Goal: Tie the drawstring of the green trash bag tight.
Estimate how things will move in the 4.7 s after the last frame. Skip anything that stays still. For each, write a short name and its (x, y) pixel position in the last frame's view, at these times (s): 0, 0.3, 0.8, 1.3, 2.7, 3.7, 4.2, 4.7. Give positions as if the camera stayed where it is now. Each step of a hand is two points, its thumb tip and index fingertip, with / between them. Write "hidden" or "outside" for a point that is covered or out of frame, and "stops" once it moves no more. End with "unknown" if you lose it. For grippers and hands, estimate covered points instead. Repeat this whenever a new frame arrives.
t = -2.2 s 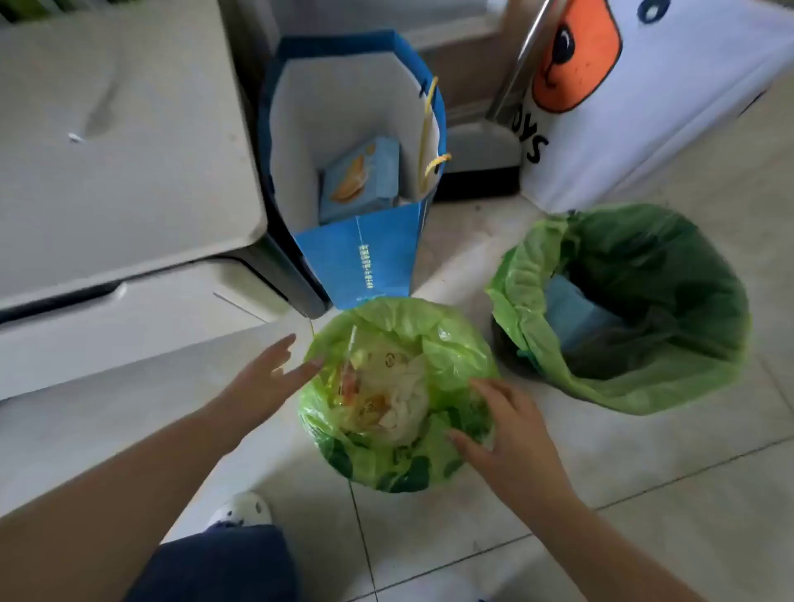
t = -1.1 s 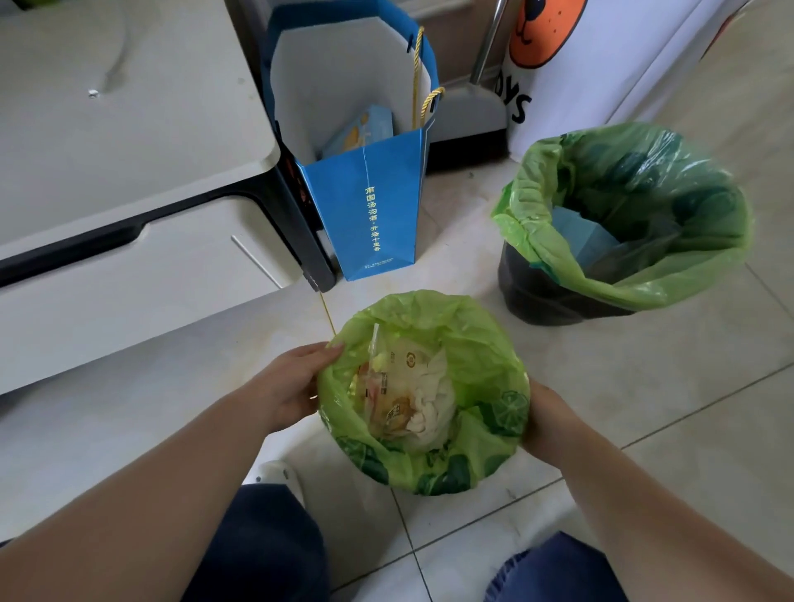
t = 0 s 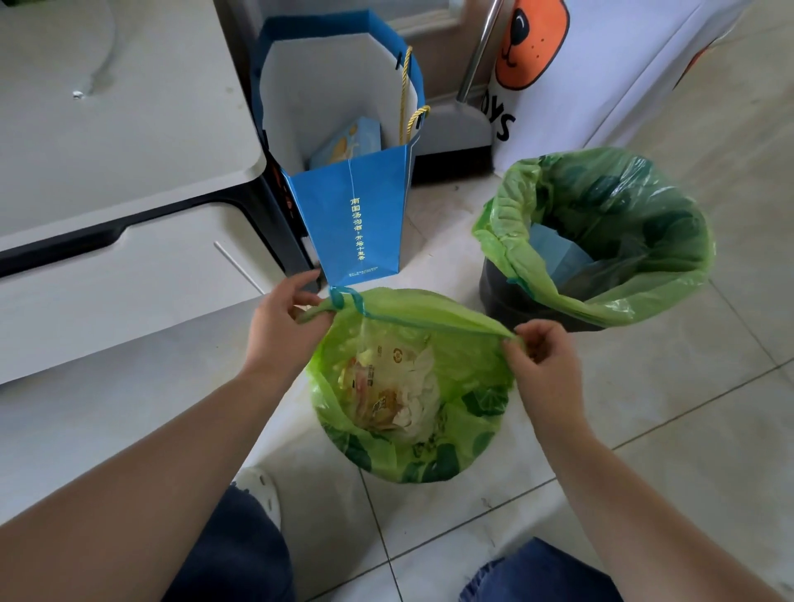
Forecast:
green drawstring trash bag: (411, 382) (409, 385) (413, 388) (416, 391) (412, 380) (389, 433) (386, 402) (388, 400)
left hand: (334, 308)/(318, 270) (312, 359)/(290, 350) (328, 412)/(337, 408) (292, 403)/(305, 412) (367, 461)/(371, 464) (387, 436)/(397, 436) (387, 465)/(395, 465) (385, 451)/(382, 457)
right hand: (501, 344)/(509, 331) (500, 398)/(495, 384) (510, 415)/(507, 412) (540, 372)/(532, 369) (413, 484)/(416, 478) (480, 367)/(466, 376) (375, 271)/(364, 271) (342, 324)/(317, 305)

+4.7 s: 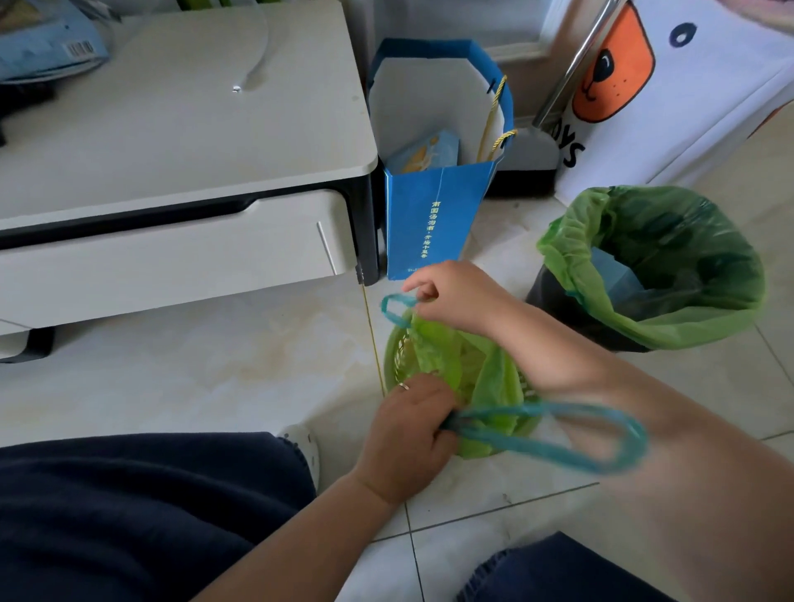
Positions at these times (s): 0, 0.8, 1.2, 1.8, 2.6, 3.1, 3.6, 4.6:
green drawstring trash bag: (459, 370) (524, 395) (491, 401) (473, 405) (479, 405) (480, 384) (462, 434) (479, 418)
left hand: (451, 412)/(445, 417) (536, 325)/(555, 321) (485, 354)/(489, 384) (477, 357)/(466, 372) (478, 358)/(496, 372) (449, 303)/(466, 299) (454, 380)/(460, 402) (491, 340)/(508, 348)
right hand: (421, 304)/(399, 285) (493, 294)/(501, 308) (503, 227)/(498, 242) (477, 317)/(485, 320) (460, 361)/(454, 346) (501, 309)/(488, 328) (456, 359)/(480, 370) (491, 391)/(488, 390)

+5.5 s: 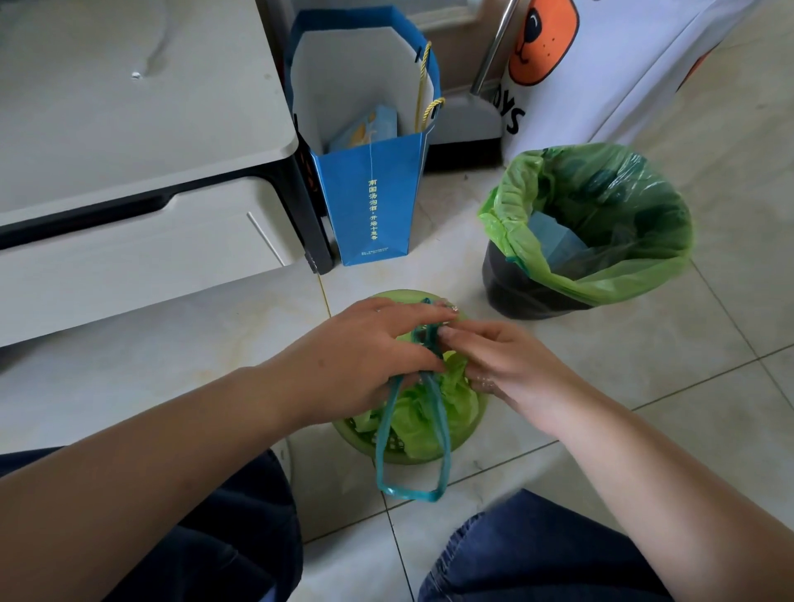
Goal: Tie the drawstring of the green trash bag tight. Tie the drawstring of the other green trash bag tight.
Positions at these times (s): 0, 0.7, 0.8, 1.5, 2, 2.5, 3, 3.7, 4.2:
green drawstring trash bag: (422, 400) (420, 401) (428, 393) (411, 373) (384, 342) (370, 302) stops
green drawstring trash bag: (588, 223) (588, 223) (588, 223) (588, 223) (588, 223) (588, 223) (588, 223) (593, 233) (589, 349)
green perforated plastic wastebasket: (411, 377) (411, 377) (411, 377) (411, 377) (380, 343) (361, 307) stops
black plastic trash bin: (569, 251) (569, 251) (569, 251) (569, 251) (569, 251) (569, 251) (569, 251) (581, 245) (575, 352)
left hand: (421, 374)/(439, 363) (418, 383)/(438, 373) (413, 373)/(430, 364) (353, 365)/(325, 350) (316, 360)/(319, 356) (296, 364)/(299, 358) (523, 313)/(494, 314) (510, 258)/(507, 243) (489, 364)/(492, 348)
right hand: (429, 331)/(414, 339) (407, 333)/(398, 334) (415, 315)/(417, 329) (461, 350)/(475, 330) (452, 354)/(458, 310) (453, 327)/(455, 305) (640, 317)/(628, 326) (645, 289)/(639, 267) (642, 429)/(636, 399)

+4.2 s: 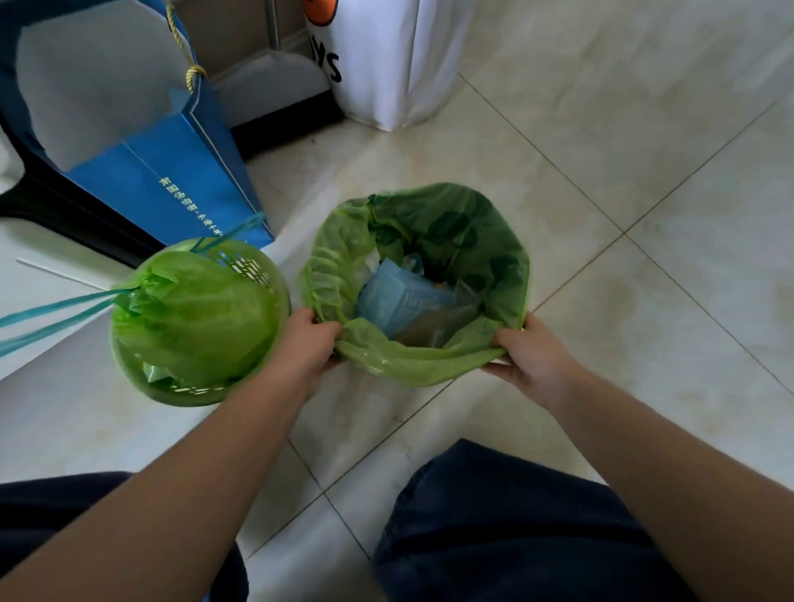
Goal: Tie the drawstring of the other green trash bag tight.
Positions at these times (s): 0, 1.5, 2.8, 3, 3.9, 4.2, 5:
green drawstring trash bag: (417, 283) (393, 412) (374, 441) (372, 446) (379, 452) (365, 462) (379, 438)
black plastic trash bin: (417, 289) (393, 417) stops
left hand: (341, 329)/(343, 312) (339, 309)/(339, 280) (255, 432)/(261, 445) (245, 440)/(252, 442) (322, 540)/(328, 510) (295, 525)/(299, 545) (217, 477)/(224, 482)
right hand: (490, 340)/(485, 313) (464, 315)/(473, 328) (500, 430)/(506, 431) (483, 450)/(497, 435) (450, 514)/(452, 495) (472, 515)/(489, 535) (492, 356)/(498, 351)

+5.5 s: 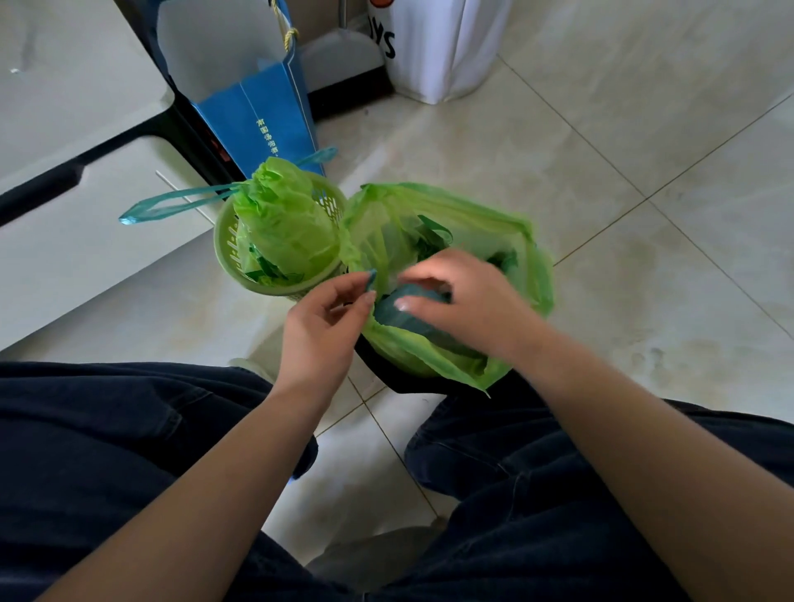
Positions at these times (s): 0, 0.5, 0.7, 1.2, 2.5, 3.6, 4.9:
green drawstring trash bag: (447, 276) (449, 276) (450, 285) (420, 314) (421, 300) (434, 313) (431, 322)
left hand: (371, 293)/(374, 271) (376, 277)/(373, 257) (382, 278)/(373, 306) (389, 308)/(394, 323) (516, 259)/(511, 252) (385, 317)/(377, 305) (441, 293)/(451, 317)
right hand: (396, 296)/(396, 281) (366, 266)/(371, 281) (372, 242)/(371, 249) (406, 187)/(403, 196) (515, 235)/(509, 242) (488, 263)/(478, 257) (451, 262)/(444, 269)

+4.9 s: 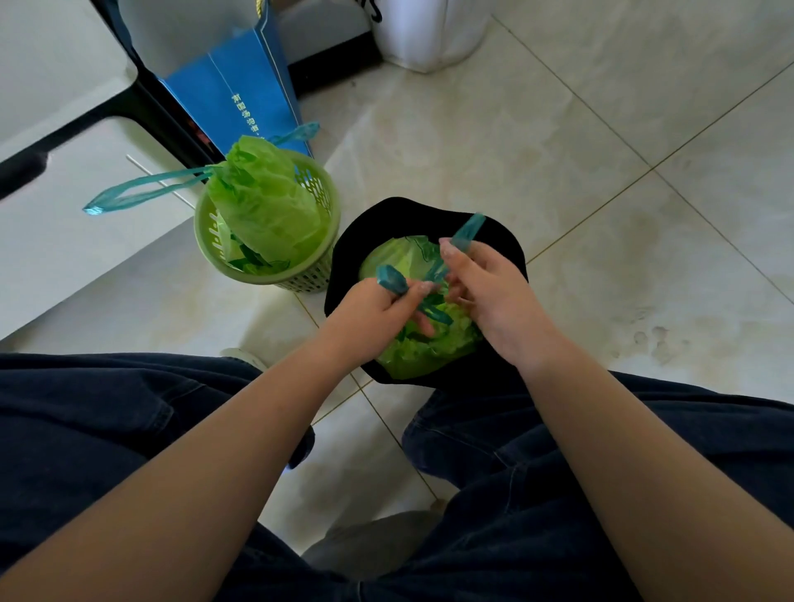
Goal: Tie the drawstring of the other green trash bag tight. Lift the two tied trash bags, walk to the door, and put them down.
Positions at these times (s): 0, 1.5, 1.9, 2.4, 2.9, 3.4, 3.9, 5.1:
green drawstring trash bag: (264, 205) (264, 205) (264, 205) (264, 205) (264, 205) (264, 205) (271, 209) (291, 227)
green drawstring trash bag: (419, 310) (419, 304) (414, 303) (414, 303) (383, 330) (357, 303) (338, 257) (374, 245)
left hand: (429, 279)/(440, 304) (391, 278)/(399, 257) (340, 305)/(359, 332) (376, 262)/(375, 258) (361, 274)/(368, 260) (137, 190)/(157, 221) (232, 107)/(233, 105) (324, 174)/(308, 173)
right hand: (438, 245)/(431, 254) (419, 262)/(409, 276) (489, 268)/(473, 274) (484, 228)/(466, 212) (337, 244)/(326, 209) (318, 207)/(302, 177) (311, 155)/(322, 155) (389, 158)/(376, 133)

